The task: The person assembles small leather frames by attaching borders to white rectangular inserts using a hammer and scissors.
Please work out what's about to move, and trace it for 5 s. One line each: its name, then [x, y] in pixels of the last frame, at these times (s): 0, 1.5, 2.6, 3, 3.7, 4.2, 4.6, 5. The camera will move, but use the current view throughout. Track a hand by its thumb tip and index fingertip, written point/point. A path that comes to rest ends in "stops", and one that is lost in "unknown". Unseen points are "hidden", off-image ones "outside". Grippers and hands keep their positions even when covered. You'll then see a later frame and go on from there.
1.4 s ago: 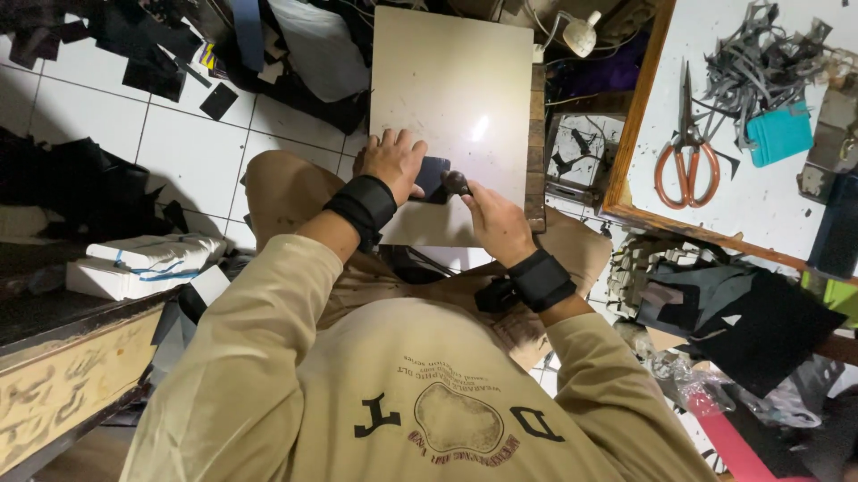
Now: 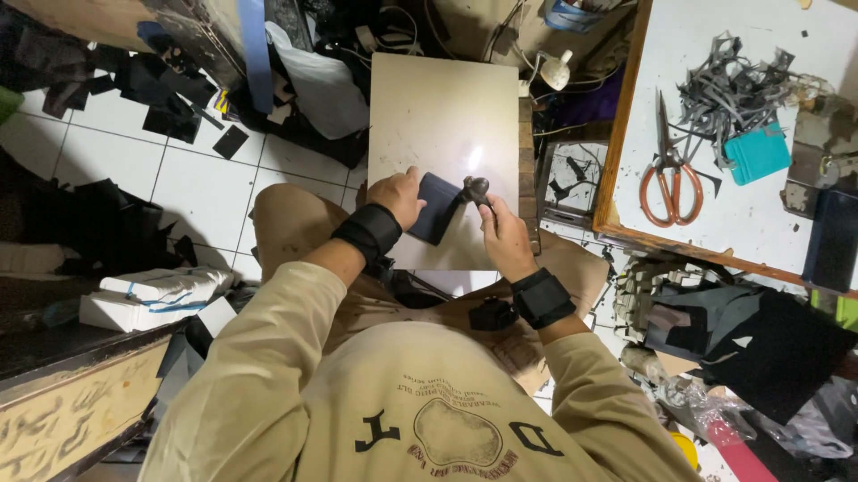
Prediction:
dark navy leather piece: [436, 209] [441, 199] [442, 195] [438, 195] [432, 197] [435, 208] [438, 210] [333, 174]
ball-peen hammer: [479, 195] [472, 196] [455, 231] [437, 235] [401, 223] [485, 182] [500, 189] [501, 192]
left hand: [423, 203]/[411, 182] [421, 237]/[442, 189] [417, 220]/[440, 185] [412, 195]/[436, 185] [385, 148]/[389, 136] [429, 208]/[411, 178] [438, 218]/[420, 189] [336, 170]/[325, 176]
right hand: [482, 208]/[480, 194] [479, 204]/[481, 191] [462, 239]/[462, 225] [446, 242]/[448, 228] [408, 231]/[411, 218] [487, 195]/[489, 178] [504, 202]/[510, 180] [501, 210]/[508, 187]

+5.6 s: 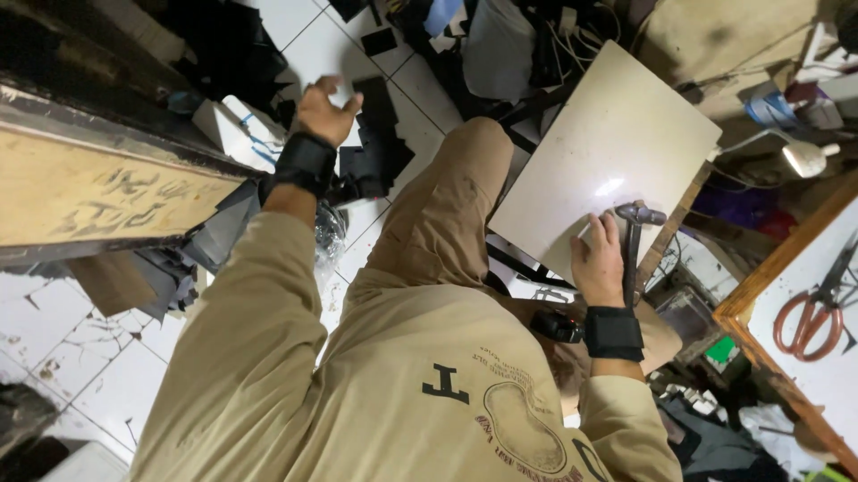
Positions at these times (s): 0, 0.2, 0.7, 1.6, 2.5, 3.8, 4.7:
left hand: [359, 95]/[338, 78] [385, 129]/[374, 115] [393, 138]/[387, 114] [445, 173]/[448, 152] [487, 197]/[489, 179] [490, 192]/[480, 177] [511, 212]/[497, 189]
right hand: [575, 239]/[593, 214] [574, 240]/[593, 213] [564, 224]/[590, 198] [542, 224]/[575, 201] [539, 232]/[577, 210] [525, 235]/[553, 209] [570, 289]/[576, 272]

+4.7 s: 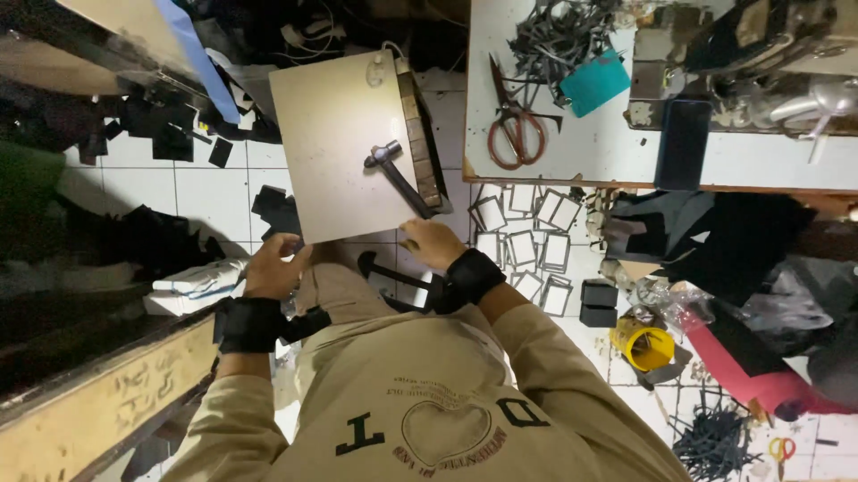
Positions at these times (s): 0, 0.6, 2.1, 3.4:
left hand: [308, 247]/[295, 240] [397, 294]/[379, 281] [414, 243]/[400, 233] [409, 238]/[401, 225]
right hand: [402, 244]/[402, 228] [547, 293]/[542, 283] [566, 258]/[565, 243] [554, 261]/[555, 258]

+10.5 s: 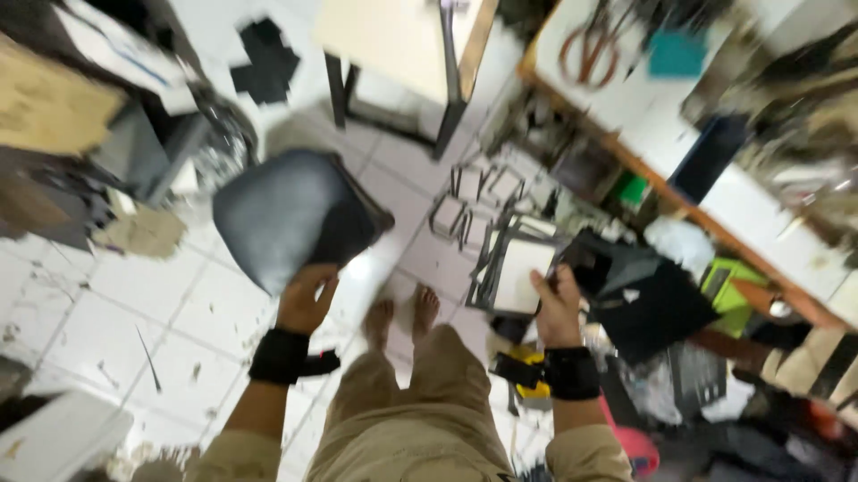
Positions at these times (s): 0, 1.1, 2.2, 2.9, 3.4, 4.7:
stack of black-bordered white inserts: [516, 268] outside [691, 277] [696, 218] [651, 212] outside
single black-bordered white insert: [521, 274] [482, 340] [556, 200] [554, 173] [532, 165] [389, 64]
left hand: [335, 276]/[331, 266] [273, 360]/[256, 349] [356, 270]/[338, 259] [340, 249]/[321, 235] [338, 215]/[316, 199] [311, 24]/[307, 2]
right hand: [535, 272]/[538, 263] [499, 283]/[502, 273] [541, 168]/[547, 161] [534, 147]/[541, 142] [517, 138]/[525, 133] [414, 81]/[425, 80]

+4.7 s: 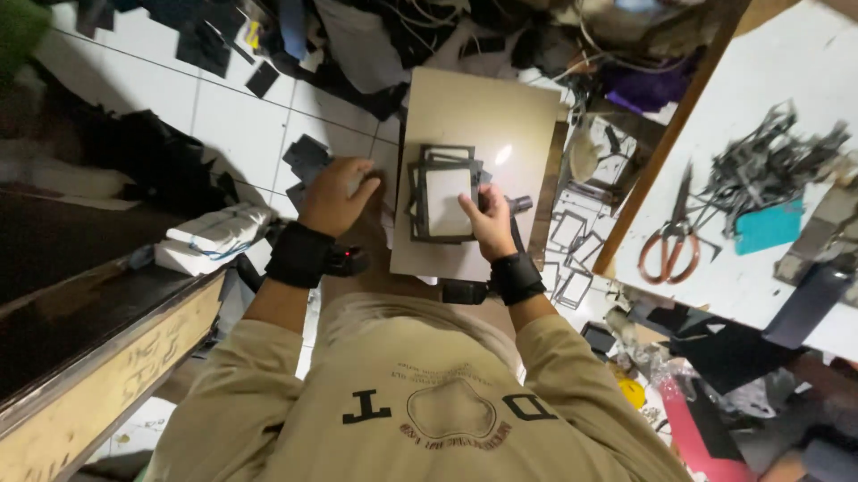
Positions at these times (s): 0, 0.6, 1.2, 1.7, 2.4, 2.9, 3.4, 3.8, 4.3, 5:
orange-handled scissors: [676, 228] [676, 228] [676, 228] [676, 228] [648, 201] [640, 195] [656, 217] [553, 217] [469, 222] [470, 227]
stack of black-bordered white inserts: [444, 194] [415, 208] [425, 188] stops
single black-bordered white insert: [448, 201] [435, 168] [436, 155] [436, 155] [425, 164] [426, 167] [421, 167] [435, 179] [428, 206] [428, 206]
left hand: [374, 183]/[366, 165] [388, 202]/[384, 184] [397, 190]/[395, 172] [421, 169]/[420, 147] [423, 171]/[431, 128] [422, 175]/[426, 125] [412, 151]/[409, 141] [423, 162]/[416, 132] [426, 184]/[424, 174] [428, 185]/[426, 174]
right hand: [461, 197]/[470, 193] [450, 178]/[476, 148] [465, 175]/[477, 155] [613, 183]/[626, 178] [645, 223]/[661, 213] [627, 213]/[653, 200] [648, 219]/[641, 213] [546, 218]/[538, 218] [459, 235]/[458, 201] [466, 241]/[464, 208]

